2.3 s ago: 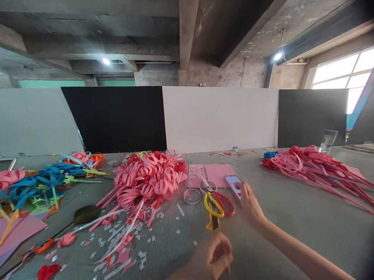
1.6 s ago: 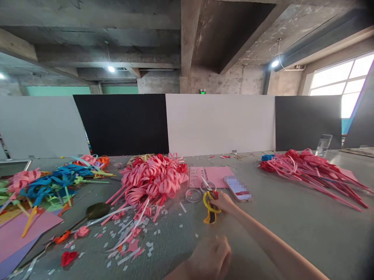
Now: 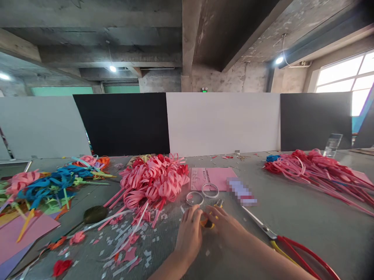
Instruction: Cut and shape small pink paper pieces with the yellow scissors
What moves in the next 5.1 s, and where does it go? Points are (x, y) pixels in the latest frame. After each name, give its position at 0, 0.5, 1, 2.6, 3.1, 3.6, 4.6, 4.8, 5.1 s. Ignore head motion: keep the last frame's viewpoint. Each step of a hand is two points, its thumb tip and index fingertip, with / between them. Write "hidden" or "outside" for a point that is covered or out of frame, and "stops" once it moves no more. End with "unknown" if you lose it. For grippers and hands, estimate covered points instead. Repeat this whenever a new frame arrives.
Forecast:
yellow utility knife: (210, 215) (218, 216) (222, 225) (222, 225) (222, 226) (221, 228) (207, 183) (208, 186) (209, 188)
white tape ring: (195, 198) (195, 198) (195, 198) (176, 202) (182, 206) stops
white tape ring: (210, 191) (210, 191) (208, 188) (228, 200) stops
pink paper with round cutouts: hidden hidden hidden hidden (211, 222) (190, 207) (196, 210) (199, 212) (205, 218)
left hand: (195, 222)/(205, 213) (186, 214)/(194, 203) (193, 217)/(196, 205) (180, 211)/(181, 210) (188, 210)/(191, 205) (189, 215)/(185, 214) (191, 215)/(191, 216) (194, 216)/(193, 216) (199, 220)/(198, 222)
right hand: (220, 232)/(204, 218) (223, 247)/(213, 242) (207, 190)/(207, 185) unknown

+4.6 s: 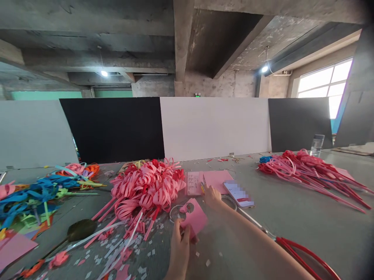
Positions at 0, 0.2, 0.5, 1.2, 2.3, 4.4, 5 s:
pink paper with round cutouts: (193, 217) (197, 219) (203, 225) (208, 227) (208, 226) (210, 261) (216, 265)
small pink paper circle: (183, 210) (183, 210) (183, 210) (183, 210) (183, 210) (183, 210) (189, 198)
left hand: (189, 223)/(189, 224) (192, 224)/(191, 223) (198, 227)/(196, 230) (202, 229)/(199, 237) (202, 228)/(201, 234) (207, 268)/(210, 269) (212, 273)/(220, 272)
right hand: (202, 190)/(204, 187) (208, 190)/(205, 192) (217, 226)/(215, 219) (219, 226)/(215, 229) (218, 230)/(213, 233) unknown

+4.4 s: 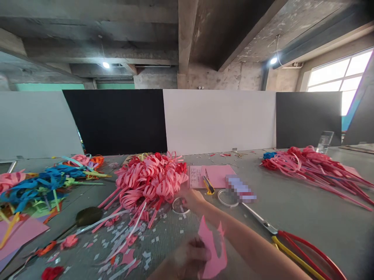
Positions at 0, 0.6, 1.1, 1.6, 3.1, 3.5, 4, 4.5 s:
pink paper with round cutouts: (212, 249) (219, 253) (206, 216) (209, 216) (215, 215) (216, 216) stops
small pink paper circle: (183, 201) (191, 190) (198, 181) (223, 223) (219, 220) (219, 222) (220, 223) hidden
left hand: (209, 255)/(213, 257) (215, 260)/(222, 259) (206, 224)/(205, 230) (207, 220)/(208, 231) (215, 220)/(215, 229) (215, 221)/(216, 230) stops

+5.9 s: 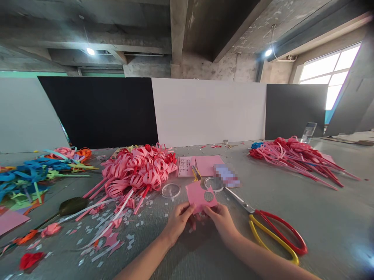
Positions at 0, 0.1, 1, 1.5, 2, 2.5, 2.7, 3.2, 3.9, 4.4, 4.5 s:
right hand: (203, 205)/(205, 213) (204, 205)/(205, 213) (204, 204)/(204, 213) (204, 204)/(205, 213) (203, 205)/(205, 213) (203, 207)/(205, 215) (203, 206)/(206, 214) (203, 206)/(206, 214) (203, 205)/(205, 214) (206, 200)/(205, 211) (214, 189)/(211, 195)

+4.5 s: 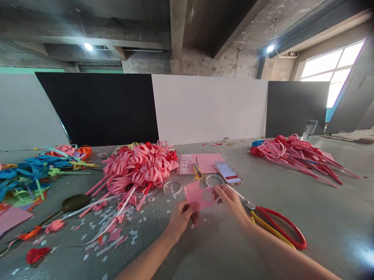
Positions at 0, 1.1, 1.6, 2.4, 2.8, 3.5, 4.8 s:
large scissors with yellow and red handles: (255, 210) (251, 197) (224, 196) (225, 206) (223, 206) (220, 209) (224, 208)
pink paper with round cutouts: (199, 195) (196, 193) (178, 185) (173, 177) (183, 181) (183, 181) (188, 178)
left hand: (200, 202)/(200, 213) (197, 200)/(197, 211) (182, 192)/(186, 199) (179, 184)/(182, 189) (188, 188)/(192, 197) stops
right hand: (217, 186)/(213, 192) (262, 209)/(263, 205) (224, 205)/(229, 209) (226, 217)/(232, 220) (225, 218)/(232, 221) (223, 222)/(225, 226) (225, 216)/(230, 224)

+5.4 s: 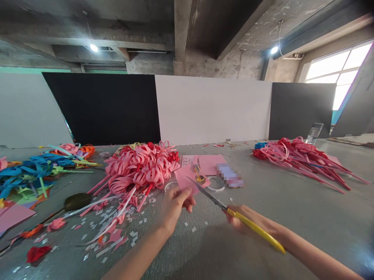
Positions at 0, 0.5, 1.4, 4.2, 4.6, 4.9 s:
large scissors with yellow and red handles: (228, 210) (228, 210) (229, 212) (231, 219) (245, 196) (244, 201)
pink paper with round cutouts: (191, 180) (193, 183) (193, 185) (192, 198) (191, 186) (208, 201)
left hand: (192, 188)/(193, 200) (195, 191)/(195, 200) (195, 192)/(193, 201) (185, 205)/(182, 210) (188, 195)/(183, 199) (208, 210)/(202, 219)
right hand: (230, 222)/(237, 227) (230, 222)/(231, 226) (230, 222)/(236, 228) (235, 228)/(243, 237) (246, 204)/(257, 223) (225, 216)/(232, 215)

